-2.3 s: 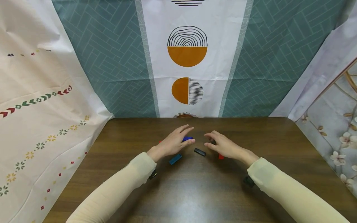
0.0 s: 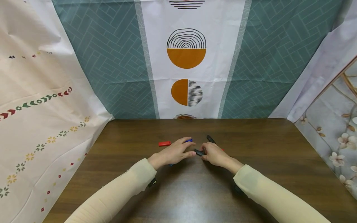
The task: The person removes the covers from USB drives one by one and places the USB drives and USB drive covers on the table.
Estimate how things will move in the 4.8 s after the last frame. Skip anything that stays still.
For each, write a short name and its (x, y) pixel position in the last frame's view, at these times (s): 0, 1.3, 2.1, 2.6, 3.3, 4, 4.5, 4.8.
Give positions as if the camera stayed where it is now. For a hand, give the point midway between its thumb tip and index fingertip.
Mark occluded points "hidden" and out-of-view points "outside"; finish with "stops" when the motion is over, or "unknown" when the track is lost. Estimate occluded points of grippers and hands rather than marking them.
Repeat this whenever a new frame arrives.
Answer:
black USB drive: (200, 153) (202, 151) (205, 149) (204, 148) stops
right hand: (200, 156) (202, 153) (206, 151) (206, 150) (205, 149) (203, 148) stops

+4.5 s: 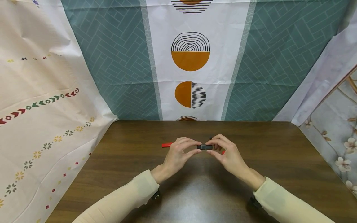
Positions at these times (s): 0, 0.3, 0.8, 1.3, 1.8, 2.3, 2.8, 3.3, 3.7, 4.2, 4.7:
black USB drive: (207, 147) (206, 147) (207, 147) (207, 147) (207, 148) (209, 145) (210, 143) (210, 141) (205, 134) (200, 130) (198, 126)
black USB drive cap: (199, 147) (199, 147) (199, 147) (199, 147) (199, 147) (196, 143) (197, 143) (195, 139) (189, 134) (181, 130) (179, 126)
left hand: (200, 149) (199, 149) (199, 148) (200, 149) (199, 149) (196, 145) (197, 144) (195, 140) (189, 135) (182, 130) (180, 126)
right hand: (205, 149) (205, 149) (205, 149) (206, 149) (205, 149) (208, 147) (211, 145) (209, 141) (204, 135) (199, 131) (197, 127)

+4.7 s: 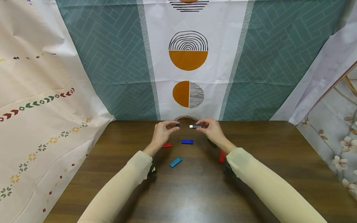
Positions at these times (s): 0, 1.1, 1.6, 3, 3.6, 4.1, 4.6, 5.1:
black USB drive: (196, 126) (190, 131) (188, 134) stops
black USB drive cap: (177, 126) (178, 132) (179, 134) stops
left hand: (178, 126) (178, 133) (178, 135) (179, 136) (178, 136) (179, 135) (179, 139) (180, 141)
right hand: (195, 127) (189, 132) (187, 135) (186, 136) (187, 136) (188, 135) (187, 140) (188, 142)

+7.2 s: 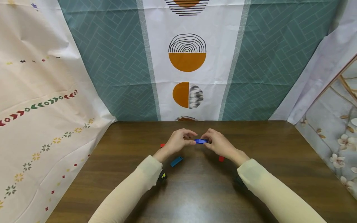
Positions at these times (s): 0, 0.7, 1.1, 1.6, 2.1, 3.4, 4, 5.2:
dark blue USB drive: (202, 141) (208, 141) (210, 144) (210, 145) (209, 147) (208, 146) stops
dark blue USB drive cap: (196, 141) (202, 140) (203, 142) (204, 143) (202, 145) (200, 145) stops
left hand: (195, 139) (201, 141) (203, 143) (203, 145) (202, 147) (201, 146) stops
right hand: (201, 143) (207, 143) (209, 145) (209, 147) (208, 150) (205, 147) stops

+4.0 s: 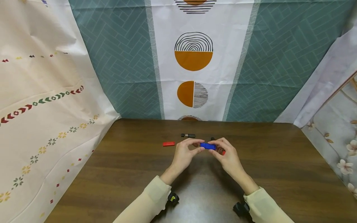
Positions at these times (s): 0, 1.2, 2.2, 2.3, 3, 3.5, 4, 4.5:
dark blue USB drive cap: (202, 145) (202, 145) (201, 147) (201, 147) (196, 142) (194, 141) (190, 138) (185, 137)
left hand: (203, 145) (202, 146) (201, 148) (201, 148) (196, 143) (194, 142) (189, 139) (185, 138)

